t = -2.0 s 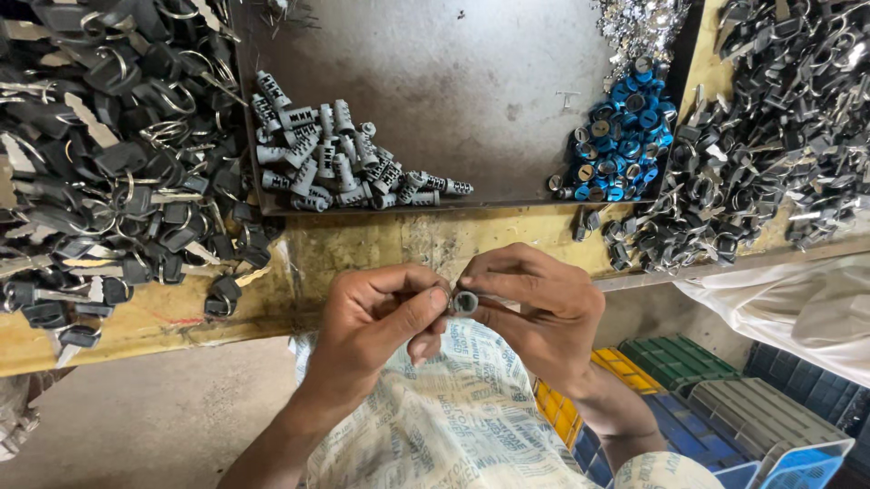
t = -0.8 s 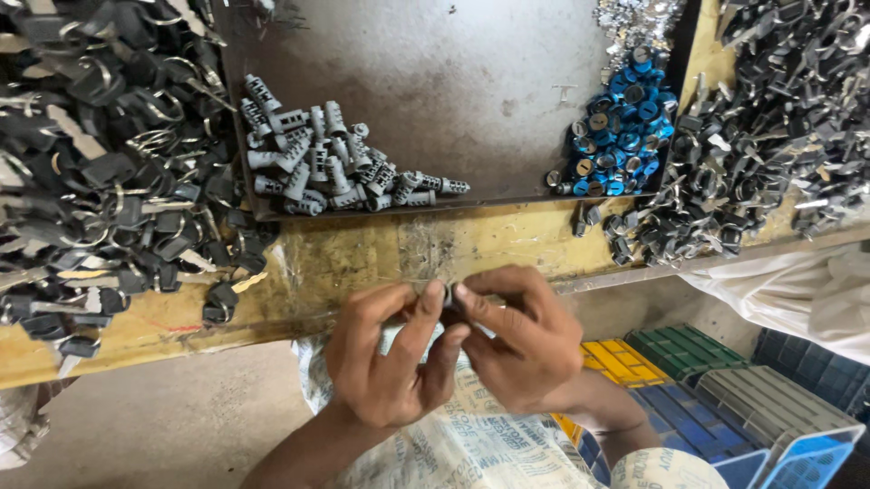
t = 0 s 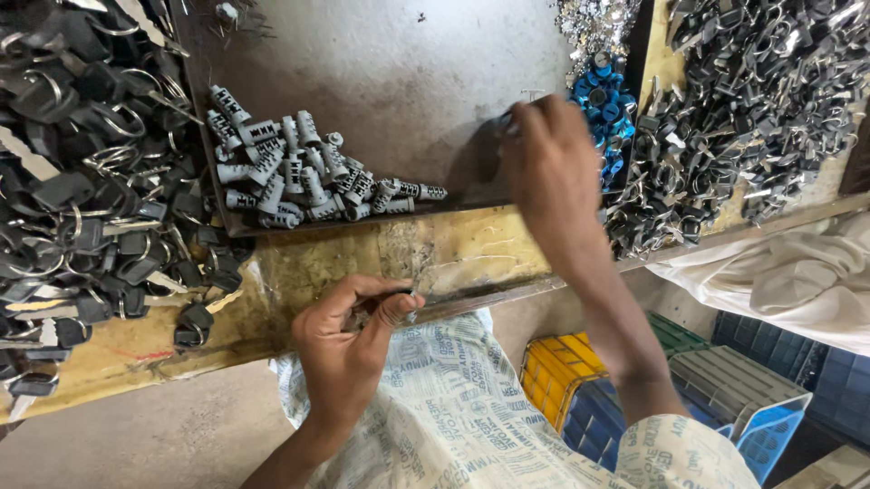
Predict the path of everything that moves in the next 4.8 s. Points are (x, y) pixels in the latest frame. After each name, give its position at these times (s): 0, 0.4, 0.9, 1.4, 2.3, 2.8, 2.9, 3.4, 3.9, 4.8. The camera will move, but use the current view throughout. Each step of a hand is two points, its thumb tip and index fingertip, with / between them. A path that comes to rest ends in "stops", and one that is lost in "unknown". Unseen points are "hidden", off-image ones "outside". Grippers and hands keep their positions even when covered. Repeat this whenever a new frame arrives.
grey lock cylinder: (409, 307) (412, 309) (404, 304) (407, 313) (412, 330) (403, 315) (399, 317) (395, 319) (410, 326) (409, 270)
blue lock cap: hidden (459, 146) (445, 236) (430, 339) (404, 328) (400, 309) (397, 310) (396, 314) (412, 323) (421, 268)
pair of black-headed keys on a ring: (558, 217) (558, 217) (558, 217) (558, 217) (560, 215) (503, 294) (479, 299) (448, 316) (431, 322) (438, 252)
left hand: (412, 296)/(407, 288) (415, 297)/(408, 288) (405, 295)/(400, 287) (430, 341)/(414, 328) (407, 329)/(409, 316) (404, 314)/(408, 296) (403, 317)/(407, 296) (403, 321)/(403, 297) (394, 322)/(403, 299) (384, 277)/(374, 260)
right hand: (511, 132)/(518, 113) (492, 175)/(483, 156) (467, 179)/(461, 161) (430, 349)/(428, 316) (540, 219)/(563, 214) (502, 269)/(481, 284) (483, 272)/(465, 293) (453, 300)/(455, 293) (439, 304)/(430, 297) (541, 92)/(538, 78)

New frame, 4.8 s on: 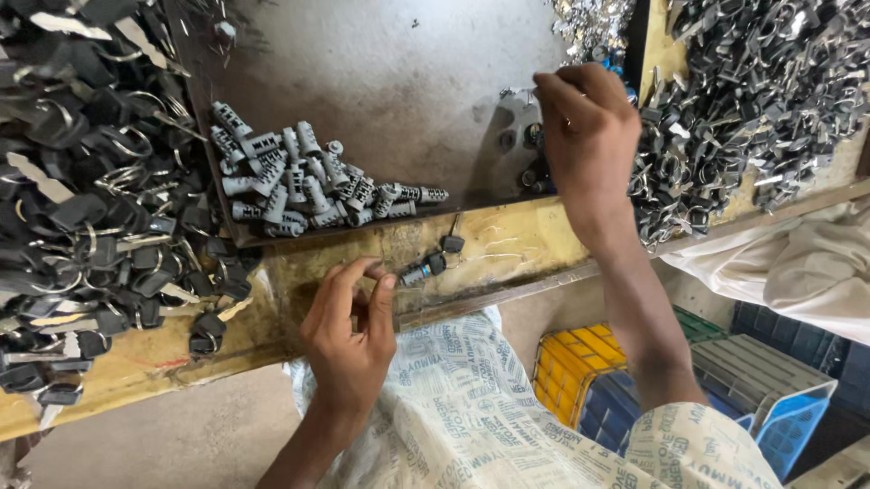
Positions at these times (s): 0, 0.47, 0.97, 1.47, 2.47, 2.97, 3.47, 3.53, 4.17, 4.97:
left hand: (391, 279)/(380, 262) (420, 277)/(415, 271) (404, 277)/(417, 281) (370, 281)/(374, 272) (438, 291)/(446, 299) (445, 292)/(448, 293) (422, 270)/(413, 268) (419, 274)/(420, 279) (391, 279)/(404, 279) (383, 295)/(401, 277)
right hand: (540, 88)/(537, 73) (513, 97)/(521, 92) (441, 237)/(432, 231) outside (475, 274)/(468, 282) (469, 285)/(464, 292) (436, 263)/(436, 251) (435, 249)/(427, 239) (398, 56)/(363, 42) (406, 286)/(418, 278)

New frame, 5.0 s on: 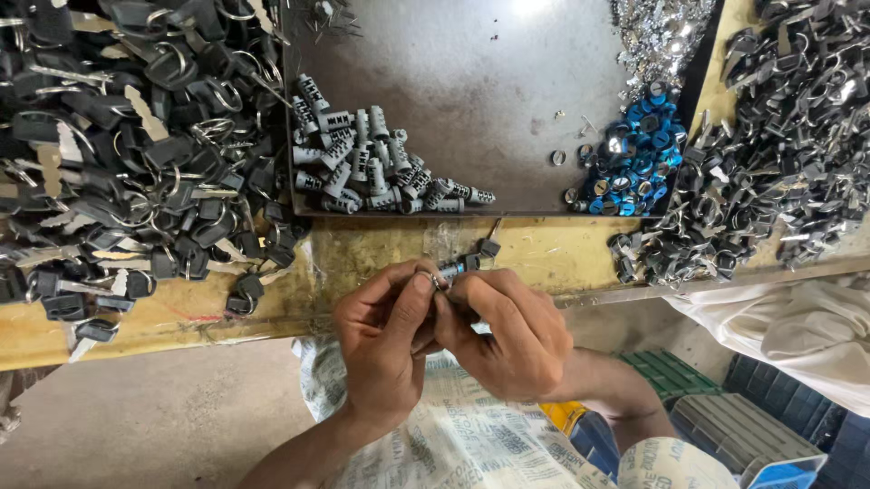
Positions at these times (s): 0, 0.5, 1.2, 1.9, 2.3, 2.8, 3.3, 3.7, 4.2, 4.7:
grey lock cylinder: (477, 196) (477, 196) (477, 196) (479, 301) (472, 299) (474, 301) (476, 304) (493, 302) (460, 309) (448, 303)
left hand: (419, 289)/(438, 274) (415, 284)/(432, 277) (433, 284)/(442, 284) (451, 299)/(466, 311) (457, 297)/(456, 306) (457, 296)/(458, 302) (458, 302)/(451, 309) (501, 335)/(491, 296) (461, 297)/(462, 298) (450, 295)/(446, 285)
right hand: (445, 282)/(461, 276) (447, 275)/(460, 258) (492, 201)/(494, 176) (487, 308)/(487, 279) (474, 305)/(484, 277) (472, 310)/(481, 283) (474, 310)/(493, 287) (483, 306)/(500, 289) (567, 173)/(564, 155) (552, 202)/(532, 165)

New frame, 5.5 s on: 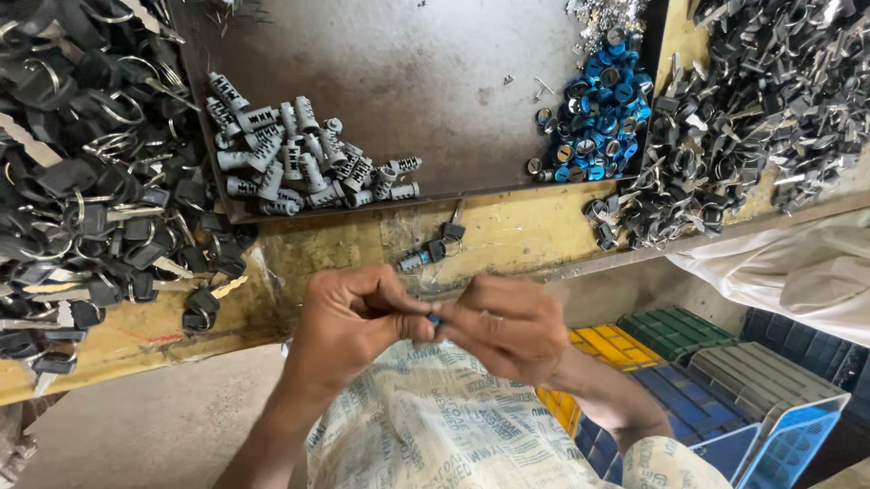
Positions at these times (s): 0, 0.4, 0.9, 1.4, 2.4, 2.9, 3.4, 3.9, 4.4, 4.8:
grey lock cylinder: (412, 261) (412, 261) (412, 261) (367, 185) (417, 296) hidden hidden hidden hidden hidden
blue lock cap: (424, 257) (424, 257) (424, 257) (391, 184) (439, 287) hidden hidden hidden hidden hidden
pair of black-headed keys on a ring: (446, 239) (446, 239) (441, 239) (393, 211) (469, 267) (451, 303) (450, 318) (443, 290) hidden hidden
grey lock cylinder: (426, 322) (407, 311) (385, 298) (396, 310) (364, 297) (380, 299) (390, 320) hidden hidden hidden
blue lock cap: (434, 321) (412, 308) (388, 294) (400, 305) (368, 292) (386, 295) (397, 318) hidden hidden hidden
left hand: (444, 325)/(436, 315) (457, 311)/(465, 305) (379, 300)/(407, 291) (395, 305)/(412, 294) (365, 301)/(385, 284) (389, 305)/(403, 285) (379, 311)/(395, 294) (400, 286)/(412, 273) (429, 280)/(433, 303) (415, 251)/(431, 279)
right hand: (437, 324)/(439, 302) (440, 319)/(454, 306) (475, 251)/(455, 220) (469, 270)/(453, 251) (472, 256)/(474, 237) (435, 291)/(468, 292) (435, 308)/(462, 318) (414, 284)/(437, 279) outside (528, 113)/(520, 82)

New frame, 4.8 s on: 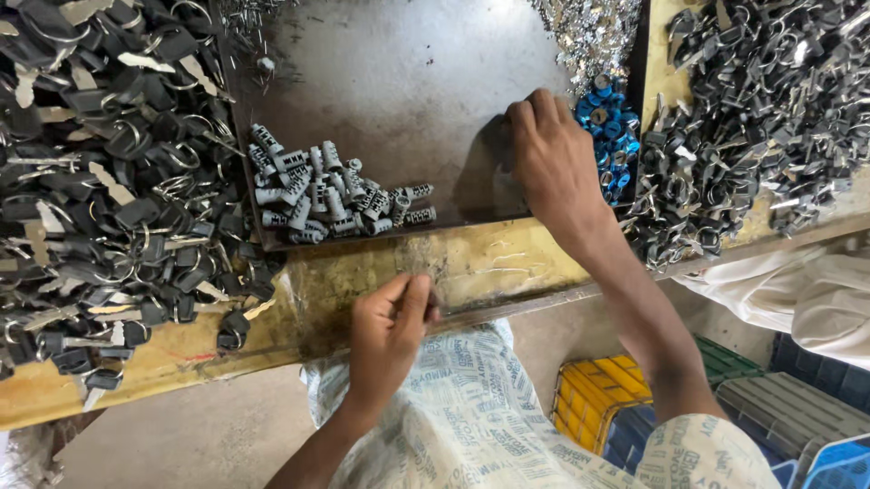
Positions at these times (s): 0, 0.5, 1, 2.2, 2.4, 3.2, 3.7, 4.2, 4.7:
left hand: (427, 278)/(442, 305) (412, 298)/(421, 307) (405, 296)/(407, 294) (424, 298)/(425, 302) (425, 295)/(425, 299) (396, 297)/(405, 301) (406, 297)/(417, 296) (405, 298)/(417, 298) (393, 300)/(411, 289)
right hand: (529, 151)/(520, 124) (454, 293)/(453, 294) (458, 46)/(433, 40) (454, 289)/(446, 294) (451, 289)/(444, 293) (373, 53)/outside (395, 62)/(351, 26) (393, 34)/(372, 25) (413, 302)/(423, 285)

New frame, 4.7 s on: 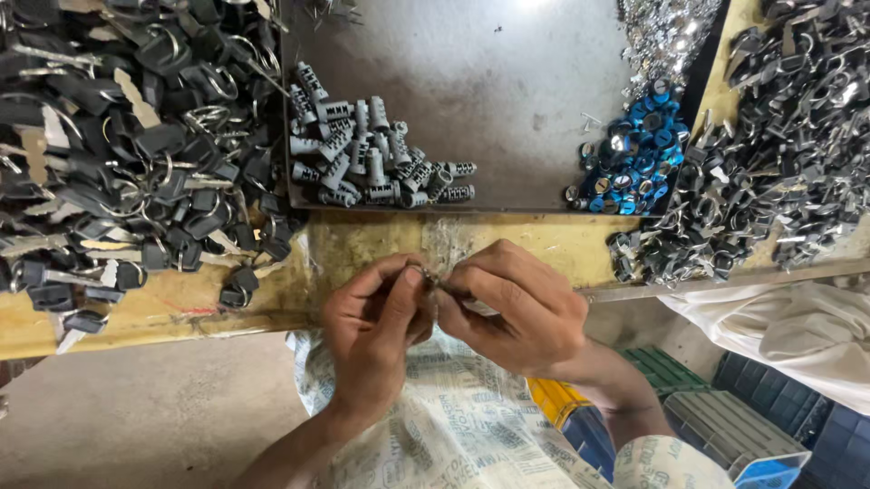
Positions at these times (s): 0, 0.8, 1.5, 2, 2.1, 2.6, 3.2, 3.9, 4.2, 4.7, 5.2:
grey lock cylinder: (458, 170) (458, 170) (470, 212) (478, 242) (473, 285) (465, 289) (482, 301) (445, 305) (432, 302) (454, 287) (452, 290)
blue lock cap: hidden hidden hidden hidden hidden hidden hidden hidden (520, 139) (459, 275) (454, 280)
left hand: (410, 277)/(429, 268) (417, 291)/(434, 281) (415, 281)/(426, 283) (438, 273)/(449, 287) (445, 279)/(454, 299) (445, 283)/(443, 292) (485, 324)/(473, 294) (446, 293)/(441, 288) (433, 289)/(431, 285) (447, 293)/(442, 286) (449, 317)/(447, 297)
right hand: (436, 282)/(453, 267) (445, 287)/(462, 284) (468, 173)/(466, 133) (485, 242)/(480, 216) (476, 284)/(479, 258) (461, 296)/(473, 271) (467, 302)/(491, 292) (558, 132)/(571, 132) (551, 147)/(553, 127) (478, 267)/(478, 255) (440, 354)/(457, 314)

